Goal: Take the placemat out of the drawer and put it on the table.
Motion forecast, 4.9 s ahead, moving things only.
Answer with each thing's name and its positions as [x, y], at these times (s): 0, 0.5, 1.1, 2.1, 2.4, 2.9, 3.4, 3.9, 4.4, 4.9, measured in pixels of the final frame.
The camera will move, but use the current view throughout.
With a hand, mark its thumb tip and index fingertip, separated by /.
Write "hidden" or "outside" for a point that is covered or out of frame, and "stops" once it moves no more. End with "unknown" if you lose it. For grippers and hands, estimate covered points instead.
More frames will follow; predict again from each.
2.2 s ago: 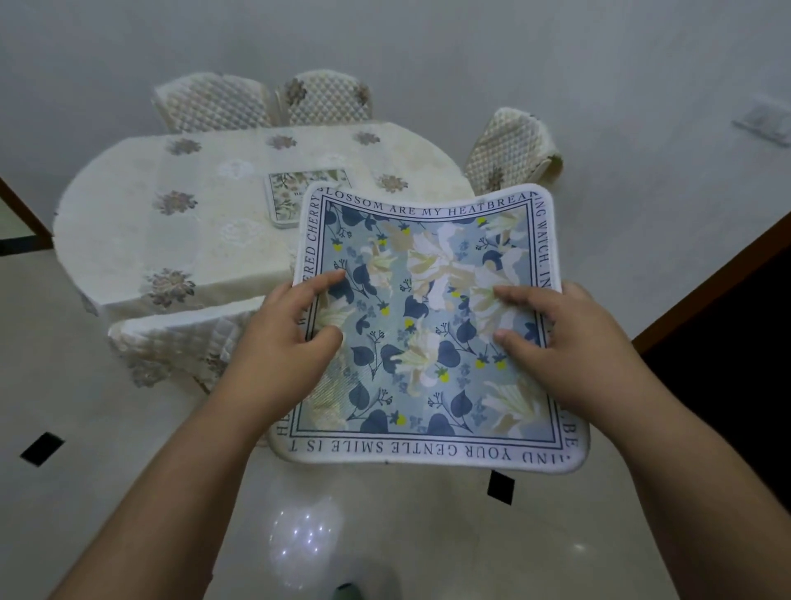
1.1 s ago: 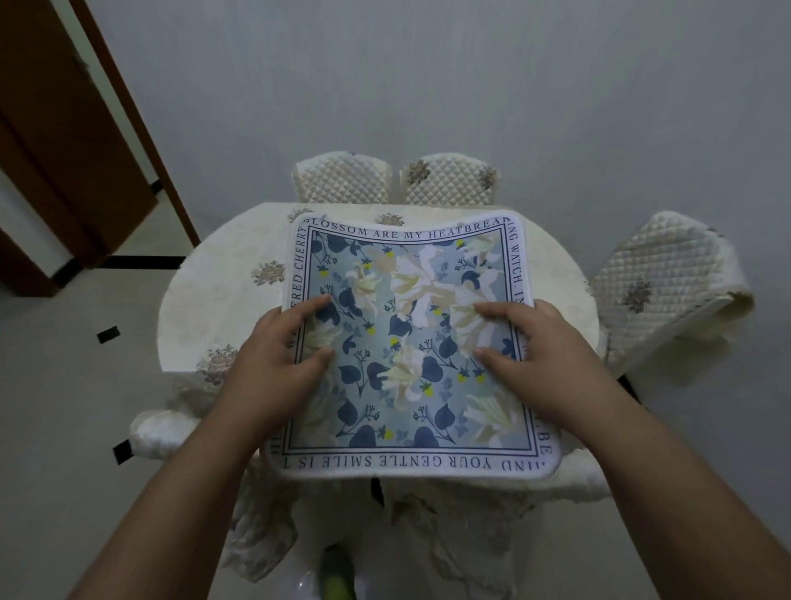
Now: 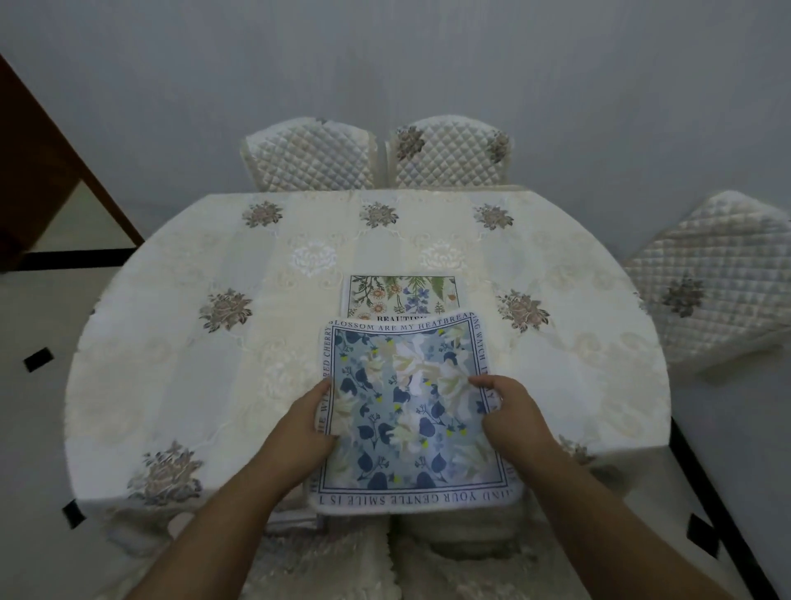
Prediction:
blue floral placemat: [409, 408] [409, 326] [406, 327] [417, 345] [420, 376] [442, 402] outside hidden hidden hidden
left hand: [337, 433]/[335, 375] [357, 344]/[341, 309] [373, 382]/[353, 355] [367, 375]/[366, 336] [370, 393]/[370, 361] [342, 432]/[350, 395] outside unknown
right hand: [498, 426]/[471, 383] [463, 344]/[469, 319] [448, 385]/[468, 353] [471, 376]/[458, 354] [488, 399]/[482, 369] [562, 431]/[541, 367] outside/[536, 566] unknown

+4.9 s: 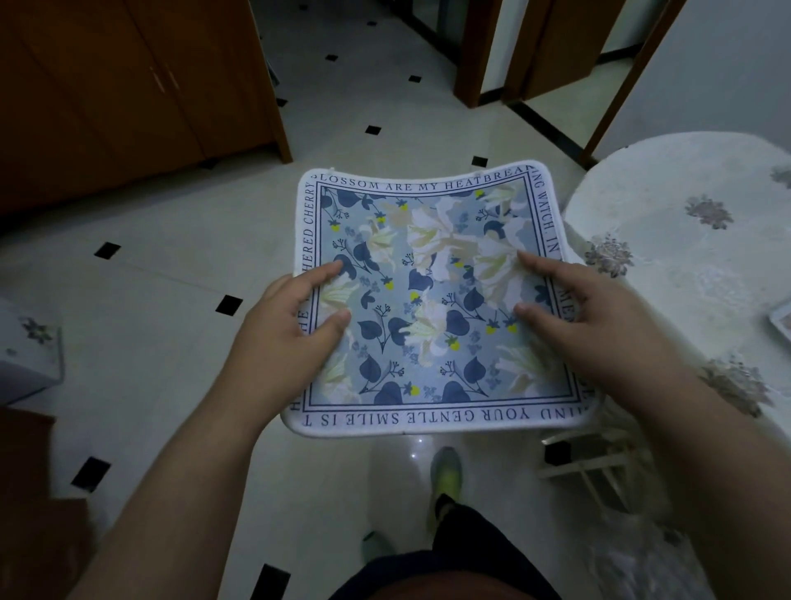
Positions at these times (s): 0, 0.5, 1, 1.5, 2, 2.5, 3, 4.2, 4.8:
blue floral placemat: [433, 299] [422, 176] [465, 95] [447, 68] [419, 28] [454, 5] outside outside outside
left hand: [343, 310]/[340, 259] [349, 182]/[348, 139] [400, 99]/[403, 63] [395, 68]/[400, 40] [374, 24]/outside outside outside outside outside
right hand: [519, 303]/[521, 249] [490, 181]/[491, 140] [522, 101]/[523, 67] [496, 77]/[500, 51] [459, 43]/[478, 13] [489, 22]/outside outside outside outside

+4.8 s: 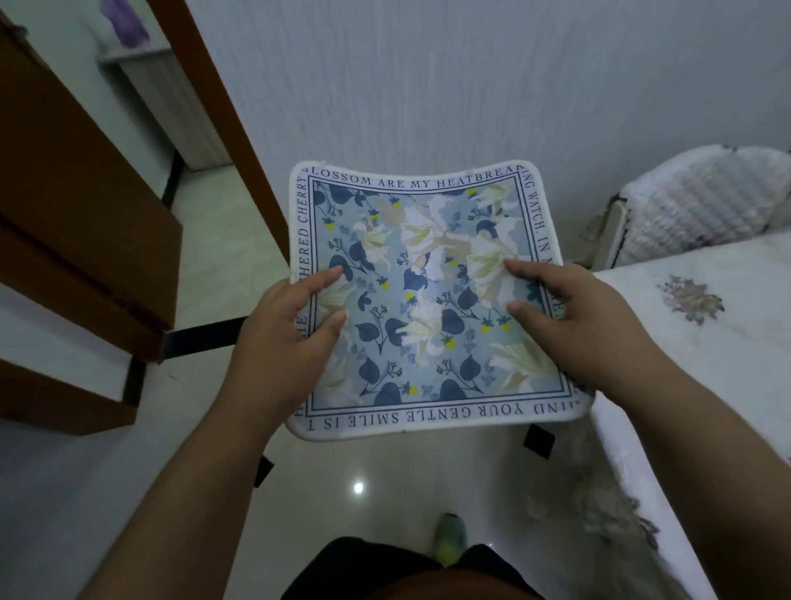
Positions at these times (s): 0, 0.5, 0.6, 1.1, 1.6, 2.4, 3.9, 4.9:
blue floral placemat: [428, 298] [472, 197] [471, 176] [491, 144] [542, 99] [744, 118] outside [759, 291]
left hand: [340, 310]/[339, 267] [403, 187]/[414, 152] [404, 163]/[416, 131] [434, 125]/[451, 96] [494, 78]/[511, 54] [695, 88]/[724, 72] outside outside
right hand: [511, 301]/[507, 258] [546, 215]/[556, 180] [540, 199]/[553, 165] [543, 173]/[566, 145] [589, 124]/[609, 101] [788, 149]/outside [759, 237]/outside [673, 290]/[707, 317]

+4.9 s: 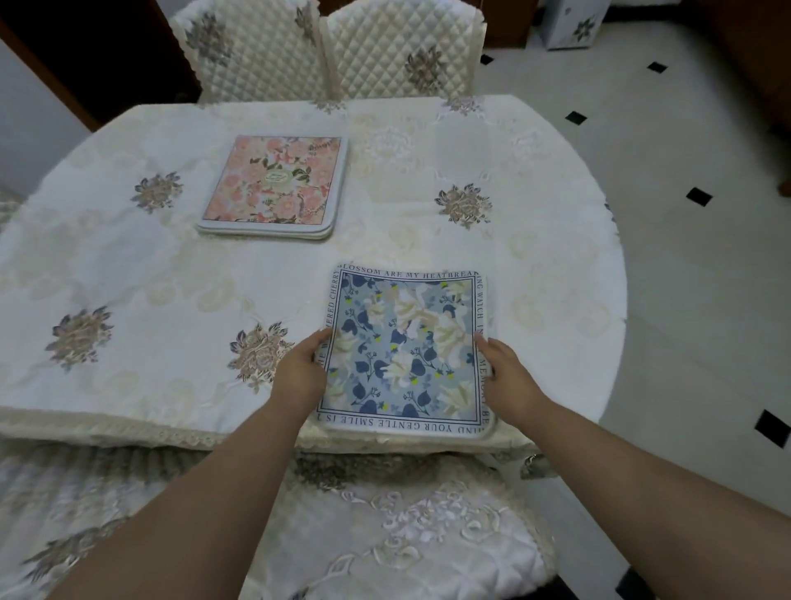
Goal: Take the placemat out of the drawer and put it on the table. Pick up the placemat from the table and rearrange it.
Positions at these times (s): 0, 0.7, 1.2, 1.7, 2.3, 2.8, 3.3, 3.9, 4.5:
left hand: [314, 363]/[331, 328] [314, 366]/[323, 338] [396, 405]/[374, 363] [372, 388]/[337, 352] [393, 323]/[365, 287] [349, 295]/[327, 269] [332, 259]/[323, 233] [336, 253]/[324, 227] [348, 247]/[323, 224]
right hand: [492, 382]/[479, 337] [488, 385]/[483, 341] [436, 419]/[440, 375] [463, 399]/[482, 359] [433, 311]/[445, 278] [449, 304]/[464, 274] stops

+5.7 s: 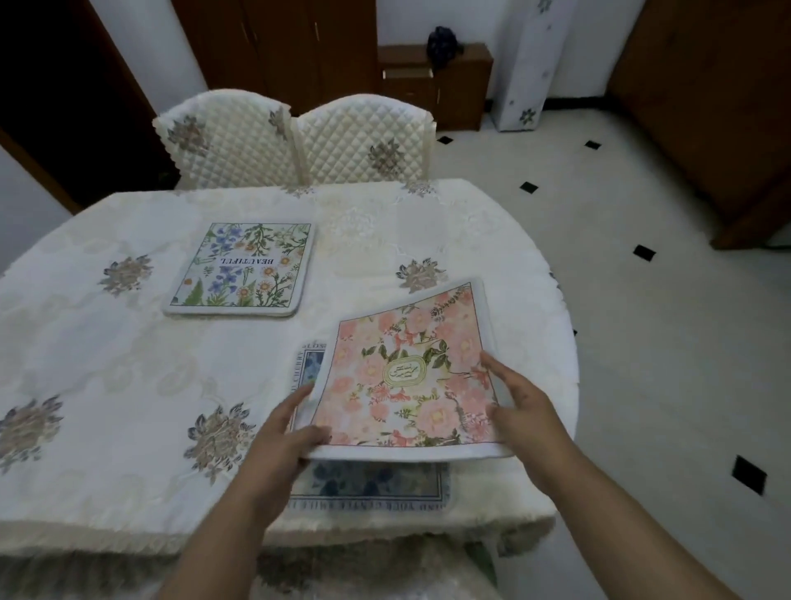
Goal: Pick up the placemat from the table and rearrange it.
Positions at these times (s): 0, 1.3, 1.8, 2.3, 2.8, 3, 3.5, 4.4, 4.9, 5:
pink floral placemat: [405, 371] [724, 278] [654, 186] [567, 150] [536, 114] [531, 98] [489, 74] [389, 46] [401, 53] [406, 60]
left hand: [330, 437]/[324, 390] [677, 303]/[683, 275] [611, 206]/[616, 184] [542, 164]/[544, 144] [535, 121]/[532, 102] [540, 105]/[534, 87] [500, 75]/[495, 57] [406, 45]/[398, 29] [437, 59]/[426, 49] [443, 69]/[432, 59]
right hand: [490, 407]/[480, 356] outside [749, 198]/[748, 156] [642, 145]/[630, 115] [600, 97]/[587, 72] [590, 76]/[577, 51] [537, 49]/[522, 32] [422, 21]/[407, 8] [391, 35]/[384, 28] [388, 44]/[384, 39]

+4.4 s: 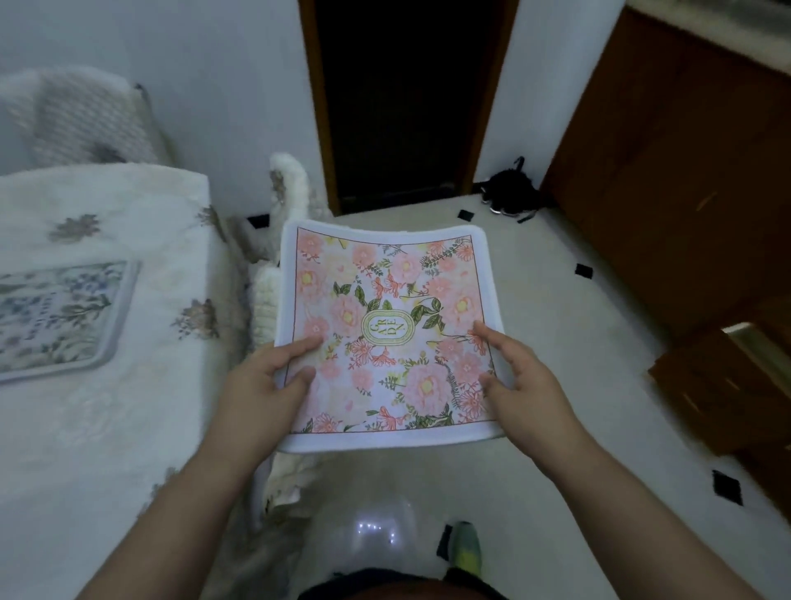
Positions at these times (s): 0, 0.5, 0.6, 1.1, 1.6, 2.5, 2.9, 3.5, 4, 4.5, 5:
pink floral placemat: [388, 330] [258, 370] [223, 390] [102, 419] [42, 500] [64, 495] [66, 495] [73, 500] [64, 498] stops
left hand: [312, 369]/[322, 338] [214, 469]/[198, 434] [188, 496]/[168, 462] [102, 524]/[74, 496] [66, 597]/outside [100, 585]/[65, 587] [115, 582]/[74, 589] [27, 492]/outside outside [98, 593]/outside [79, 551]/[25, 596]
right hand: [489, 371]/[476, 325] [363, 325]/[324, 309] [328, 332]/[285, 322] [187, 336]/[137, 339] [129, 399]/[64, 413] [149, 408]/[119, 408] [127, 446]/[85, 432] [137, 445]/[90, 433] [135, 445]/[90, 433] [136, 445]/[92, 434] [86, 456]/[46, 449]

